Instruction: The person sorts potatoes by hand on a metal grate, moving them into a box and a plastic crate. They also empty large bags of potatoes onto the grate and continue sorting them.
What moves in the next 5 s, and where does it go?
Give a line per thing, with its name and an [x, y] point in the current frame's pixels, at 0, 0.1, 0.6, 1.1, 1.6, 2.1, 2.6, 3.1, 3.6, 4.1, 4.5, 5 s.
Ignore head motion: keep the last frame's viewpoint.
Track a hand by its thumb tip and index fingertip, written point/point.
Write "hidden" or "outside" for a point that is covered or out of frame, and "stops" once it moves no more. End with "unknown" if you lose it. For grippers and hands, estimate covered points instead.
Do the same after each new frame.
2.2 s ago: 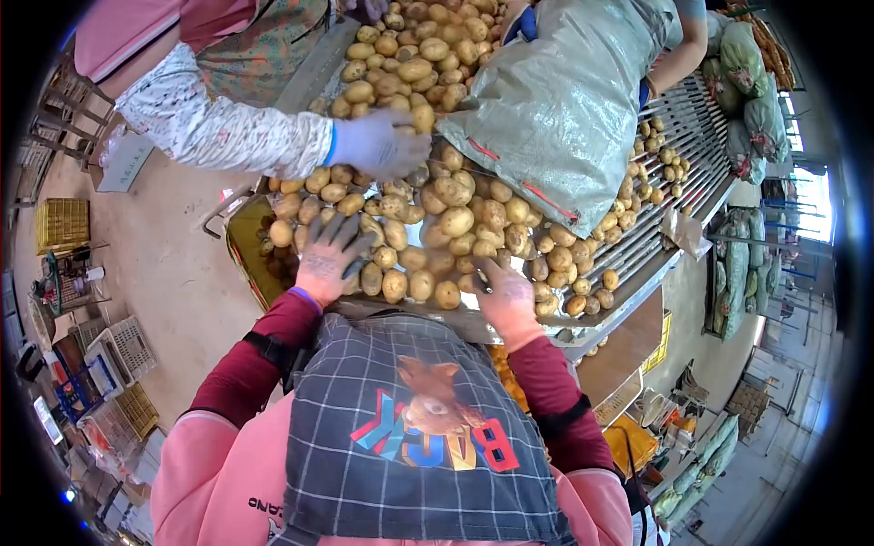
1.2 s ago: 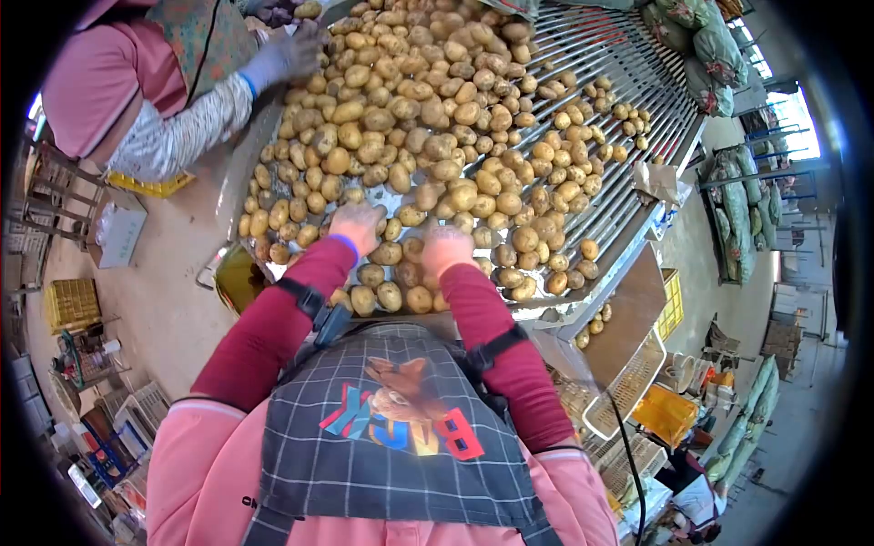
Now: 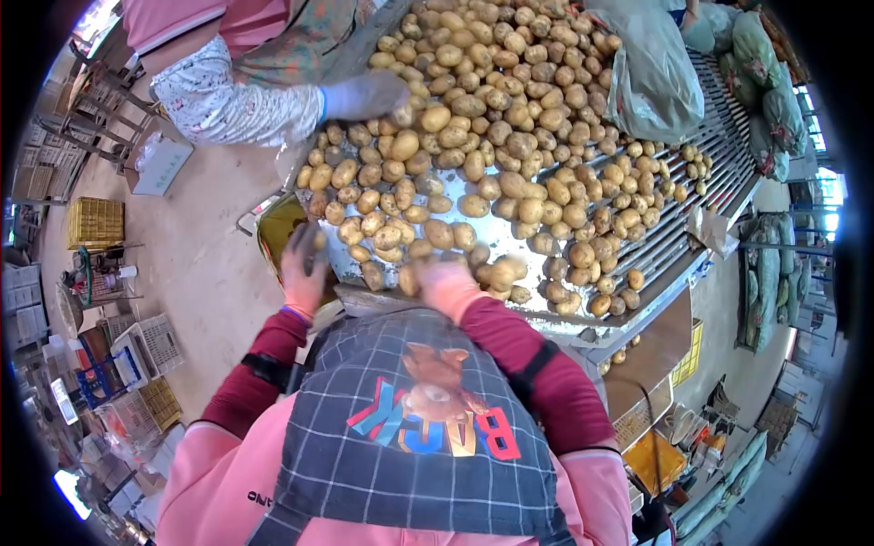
left hand: [326, 261]/[322, 236] [352, 273]/[351, 247] [397, 287]/[400, 265] [367, 207]/[358, 175] [343, 160]/[337, 142] [365, 267]/[374, 233] [319, 242]/[316, 210] [324, 245]/[326, 210] [384, 206]/[386, 178] [378, 191]/[367, 166] [357, 244]/[359, 216] [397, 243]/[396, 209]
right hand: [433, 285]/[425, 266] [420, 273]/[417, 256] [524, 307]/[513, 261] [383, 266]/[362, 248] [394, 246]/[392, 223] [527, 221]/[544, 193] [515, 259]/[518, 218] [461, 244]/[454, 214] [421, 277]/[396, 247] [395, 286]/[370, 265] [508, 250]/[529, 231] [448, 144]/[455, 141]

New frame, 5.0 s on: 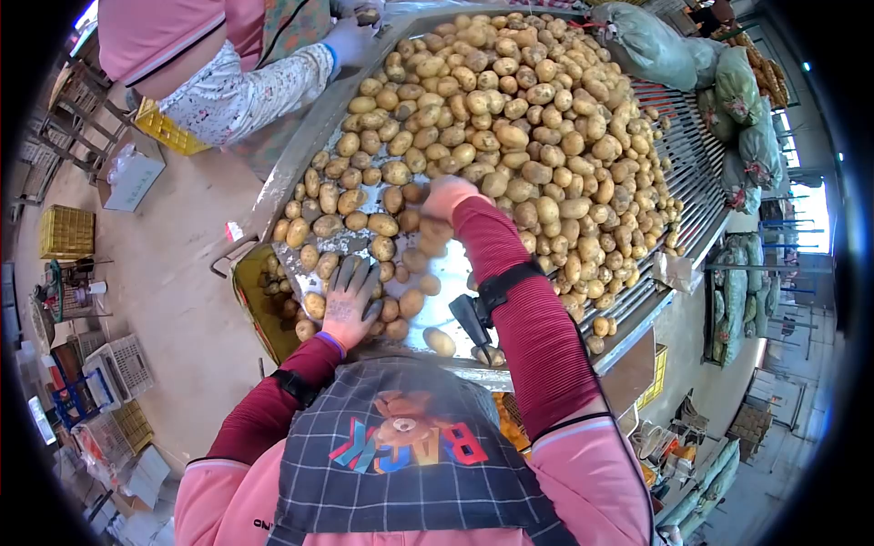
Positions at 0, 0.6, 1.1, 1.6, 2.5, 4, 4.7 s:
oval yellow potato: [438, 341] [457, 341] hidden hidden hidden hidden hidden
left hand: [374, 305]/[373, 272] [404, 354]/[427, 334] [326, 334]/[333, 320] [433, 316]/[450, 289] [421, 307]/[437, 284] [501, 263]/[514, 241] [386, 349]/[412, 334]
right hand: [427, 205]/[432, 199] [610, 382]/[608, 375] [399, 329]/[399, 308] [536, 340]/[551, 323] [511, 338]/[523, 315] [528, 276]/[537, 264] [596, 386]/[615, 380]

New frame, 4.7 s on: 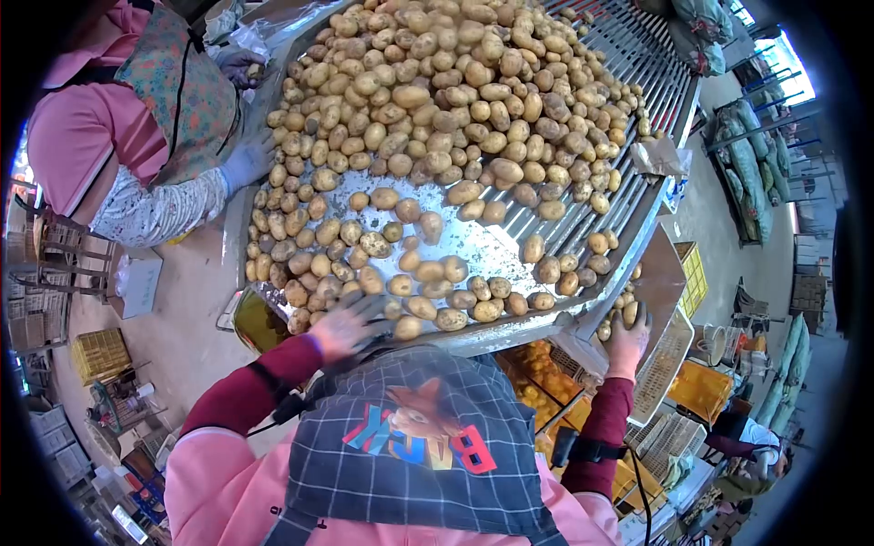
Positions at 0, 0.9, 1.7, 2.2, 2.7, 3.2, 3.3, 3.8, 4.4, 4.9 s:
oval brown potato: hidden hidden hidden hidden hidden [511, 263] [543, 228] hidden hidden hidden
left hand: [371, 342]/[390, 319] [408, 364]/[434, 332] [309, 357]/[304, 332] [390, 340]/[405, 314] [282, 280]/[276, 260] [449, 219]/[447, 186] [437, 265]/[438, 230] [310, 342]/[305, 314] [315, 179]/[296, 169] [317, 313]/[319, 285]
right hand: [610, 309]/[631, 296] [633, 368]/[629, 351] [598, 254]/[595, 248] [476, 320]/[480, 277] [475, 184]/[483, 167] [515, 251]/[501, 241] [538, 212]/[531, 203] [414, 232]/[413, 212] [380, 326]/[363, 278] [405, 269]/[398, 226]

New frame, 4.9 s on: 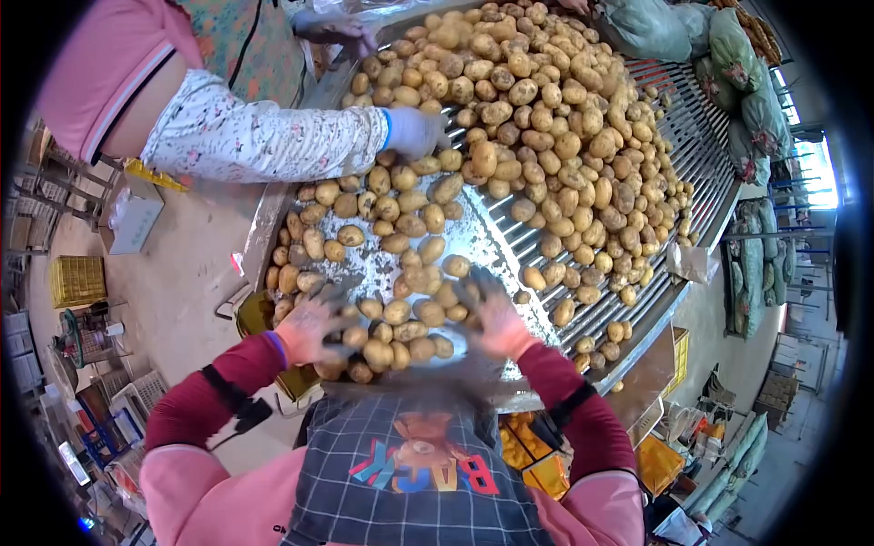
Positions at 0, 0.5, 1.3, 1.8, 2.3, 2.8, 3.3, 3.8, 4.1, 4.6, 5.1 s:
dark brown potato: hidden hidden [515, 323] [515, 323] [515, 323] [515, 323] [515, 323] [496, 304] hidden hidden hidden
left hand: [346, 349]/[353, 319] [429, 214]/[431, 170] [412, 343]/[423, 317] [386, 375]/[381, 335] [304, 369]/[296, 348] [388, 333]/[387, 297] [387, 346]/[393, 317] [369, 366]/[366, 328] stops
right hand: [450, 329]/[453, 283] [419, 274]/[412, 258] [598, 378]/[619, 362] [599, 386]/[605, 371] [483, 384]/[480, 340] [434, 324]/[425, 291] [618, 364]/[641, 355] [530, 293]/[535, 271] [584, 195]/[587, 190] [556, 166]/[557, 150] [585, 335]/[592, 325]

